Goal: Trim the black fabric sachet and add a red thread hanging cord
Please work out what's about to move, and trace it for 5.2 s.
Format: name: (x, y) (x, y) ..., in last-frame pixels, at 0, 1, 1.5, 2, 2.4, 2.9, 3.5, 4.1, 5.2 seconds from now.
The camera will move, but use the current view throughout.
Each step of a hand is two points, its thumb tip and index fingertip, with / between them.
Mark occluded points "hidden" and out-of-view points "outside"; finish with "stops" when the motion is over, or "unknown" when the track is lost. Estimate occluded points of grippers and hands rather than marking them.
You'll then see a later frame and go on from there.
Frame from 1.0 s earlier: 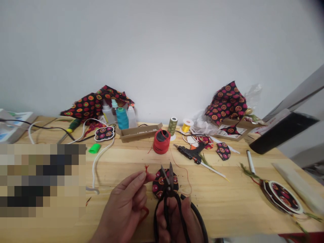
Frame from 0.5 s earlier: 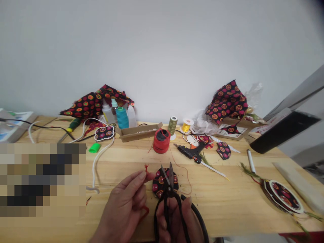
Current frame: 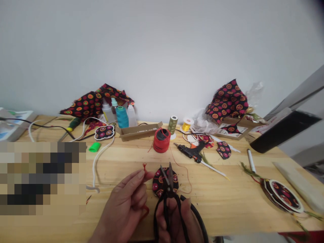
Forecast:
black-handled scissors: (180, 199) (195, 195) (197, 195) (218, 224) (216, 191) (222, 193) stops
red thread cord: (145, 175) (130, 172) (132, 171) (134, 165) (156, 175) (164, 178) (153, 171) (173, 166) (171, 160)
left hand: (143, 169)/(151, 176) (129, 165)/(127, 165) (131, 163)/(130, 162) (132, 152)/(132, 155) (159, 162)/(161, 168) (169, 174)/(172, 176) (155, 153)/(156, 156) (177, 169)/(180, 168) (172, 158)/(174, 152)

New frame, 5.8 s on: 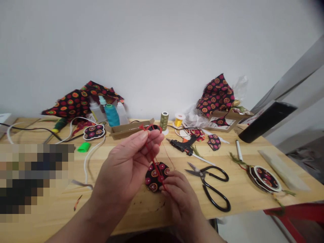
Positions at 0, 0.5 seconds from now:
red thread cord: (154, 159) (152, 149)
right hand: (167, 191)/(157, 191) (222, 191)/(210, 174)

